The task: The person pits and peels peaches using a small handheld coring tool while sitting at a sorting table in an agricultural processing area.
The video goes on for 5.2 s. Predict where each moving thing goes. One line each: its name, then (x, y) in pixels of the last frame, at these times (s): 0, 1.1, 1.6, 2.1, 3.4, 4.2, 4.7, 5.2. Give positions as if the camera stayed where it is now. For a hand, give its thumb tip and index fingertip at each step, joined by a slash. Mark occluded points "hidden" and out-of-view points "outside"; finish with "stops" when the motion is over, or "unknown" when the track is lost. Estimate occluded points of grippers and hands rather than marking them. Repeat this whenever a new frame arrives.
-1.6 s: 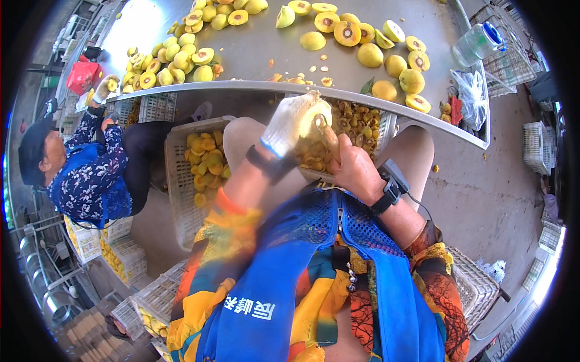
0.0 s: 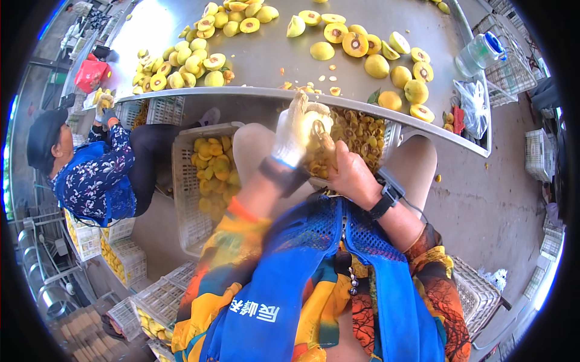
wooden-handled coring tool: (326, 142) (328, 148) (328, 150) (327, 152) (346, 150) (337, 154) (337, 160) (339, 163)
yellow peach half: (316, 123) (330, 124) (320, 117) hidden hidden hidden hidden hidden
yellow peach half: (322, 51) (322, 51) (322, 51) (322, 51) (325, 135) (330, 135) (338, 139) hidden
left hand: (304, 95)/(324, 111) (325, 107)/(333, 109) (312, 95)/(321, 102) (261, 74)/(253, 67) (310, 104)/(335, 122) (326, 107)/(338, 119) (338, 117)/(344, 125) (240, 103)/(226, 95)
right hand: (328, 166)/(335, 155) (322, 168)/(322, 165) (320, 174)/(319, 167) (324, 167)/(334, 165) (342, 163)/(352, 156) (334, 167)/(336, 162) (332, 177)/(331, 175) (336, 176)/(342, 168)

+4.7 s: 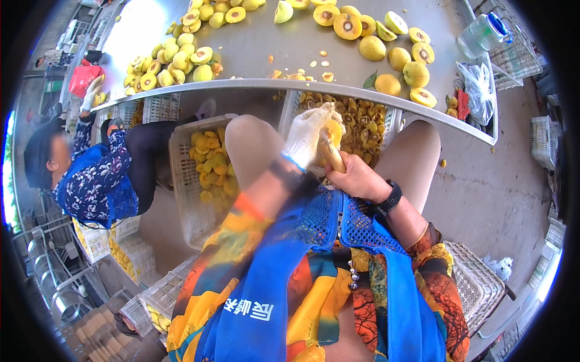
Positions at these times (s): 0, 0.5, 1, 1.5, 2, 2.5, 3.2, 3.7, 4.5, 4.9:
wooden-handled coring tool: (332, 154) (335, 156) (369, 144) (380, 86) (363, 103) (345, 125) (343, 124) (339, 125) (332, 138) (330, 142)
large red-centered peach half: (348, 26) (348, 26) (345, 23) (363, 94) (329, 117) (338, 116) (335, 101) (334, 101) (336, 111) (337, 114)
left hand: (330, 108)/(338, 117) (228, 100)/(212, 92) (353, 34)/(360, 24) (353, 105)/(373, 82) (315, 92)/(331, 92) (331, 100)/(332, 91) (319, 91)/(322, 80) (324, 92)/(325, 84) (333, 93)/(334, 93) (334, 97)/(336, 98)
right hand: (327, 173)/(326, 170) (333, 170)/(339, 161) (365, 157)/(374, 154) (376, 89)/(363, 91) (348, 115)/(352, 100) (331, 139)/(340, 133) (337, 140)/(350, 137) (334, 142)/(347, 140) (321, 158)/(323, 157) (322, 163)/(324, 159)

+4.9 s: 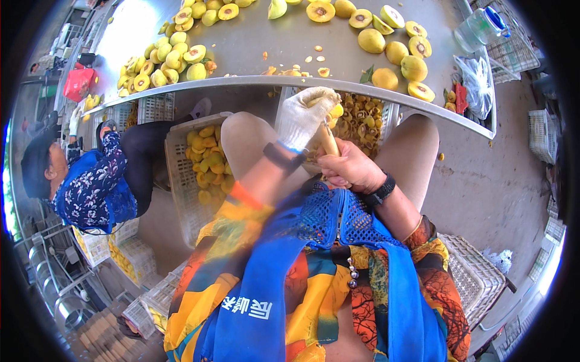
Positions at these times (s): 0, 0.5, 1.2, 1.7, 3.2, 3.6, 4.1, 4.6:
wooden-handled coring tool: (327, 139) (324, 151) (351, 137) (340, 136) (332, 147) (352, 143) (376, 108) (356, 107)
large red-centered peach half: (334, 111) (211, 126) hidden hidden hidden hidden hidden hidden
peach half with leaf: (384, 79) (384, 79) (362, 60) (307, 85) hidden hidden hidden hidden
yellow peach half: (372, 41) (372, 41) (372, 41) (372, 41) (372, 41) (370, 44) (352, 61) (333, 107)
left hand: (330, 94)/(333, 95) (213, 104)/(200, 97) (374, 48)/(371, 48) (289, 61)/(311, 70) (212, 117)/(202, 115) (379, 51)/(381, 43) (336, 53)/(350, 45) (336, 110)/(333, 87)
right hand: (320, 161)/(322, 157) (326, 164)/(331, 152) (351, 154)/(361, 148) (332, 149)/(344, 144) (333, 163)/(343, 155) (352, 157)/(363, 155) (366, 119)/(377, 107) (345, 118)/(357, 99)

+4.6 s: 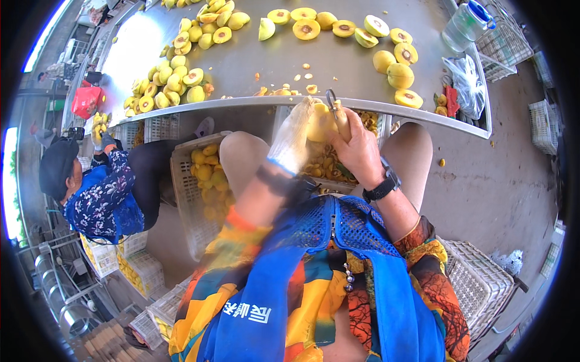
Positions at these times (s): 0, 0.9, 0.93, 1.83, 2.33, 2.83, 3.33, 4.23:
wooden-handled coring tool: (341, 120) (327, 139) (325, 139) (329, 126) (326, 137) (322, 143) (323, 149) (320, 151)
left hand: (322, 125)/(319, 103) (306, 111)/(315, 105) (303, 111)/(313, 106) (301, 105)/(312, 97) (317, 107)/(318, 99) (314, 103)/(317, 101) (319, 104)/(324, 108) (310, 105)/(318, 113)
right hand: (330, 132)/(342, 113) (335, 161)/(340, 154) (335, 160)/(339, 153) (340, 148)/(343, 142) (333, 157)/(339, 150) (322, 159)/(329, 150) (322, 164)/(328, 157) (317, 167)/(323, 159)

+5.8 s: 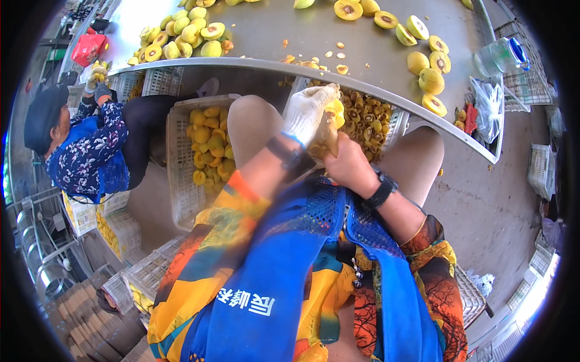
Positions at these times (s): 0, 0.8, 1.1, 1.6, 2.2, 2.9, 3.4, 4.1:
wooden-handled coring tool: (332, 137) (333, 142) (331, 137) (332, 134) (334, 139) (385, 135) (443, 123) hidden
yellow peach half: (334, 112) (337, 119) (333, 114) (296, 95) hidden hidden hidden hidden
yellow peach half: (431, 81) (431, 81) (431, 81) (431, 81) (431, 81) (431, 81) (428, 80) (370, 81)
left hand: (333, 89)/(339, 97) (325, 88)/(337, 101) (319, 88)/(332, 97) (272, 75)/(293, 82) (285, 116)/(288, 113) (381, 76)/(378, 60) (435, 85)/(433, 70) (369, 83)/(368, 64)
right hand: (328, 152)/(331, 147) (325, 161)/(327, 155) (324, 153)/(325, 147) (324, 142)/(325, 140) (330, 160)/(327, 155) (373, 141)/(383, 138) (419, 143)/(442, 131) (362, 99)/(368, 75)

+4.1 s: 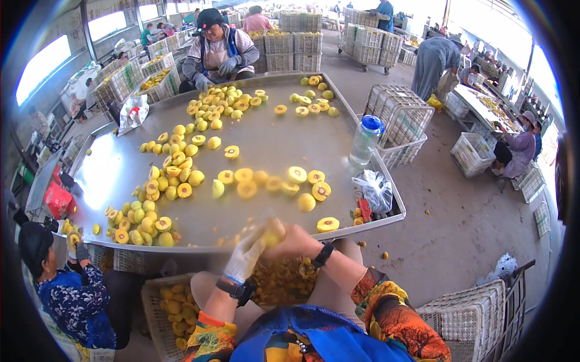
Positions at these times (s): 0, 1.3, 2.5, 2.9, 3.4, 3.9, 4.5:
wooden-handled coring tool: hidden (274, 295) (294, 302) (288, 308) (283, 306) (282, 304) (283, 299)
yellow peach half: (270, 238) (262, 307) (271, 311) (275, 300) (274, 296) (274, 291) (217, 298)
left hand: (266, 241)/(265, 227) (242, 298)/(258, 294) (252, 307)/(263, 298) (257, 293)/(266, 289) (262, 288)/(267, 286) (268, 281)/(270, 279) (207, 288)/(212, 285)
right hand: (268, 252)/(269, 234) (265, 308)/(270, 296) (292, 319)/(298, 304) (294, 321)/(299, 313) (291, 318)/(293, 313) (288, 315)/(292, 310) (285, 306)/(286, 302)

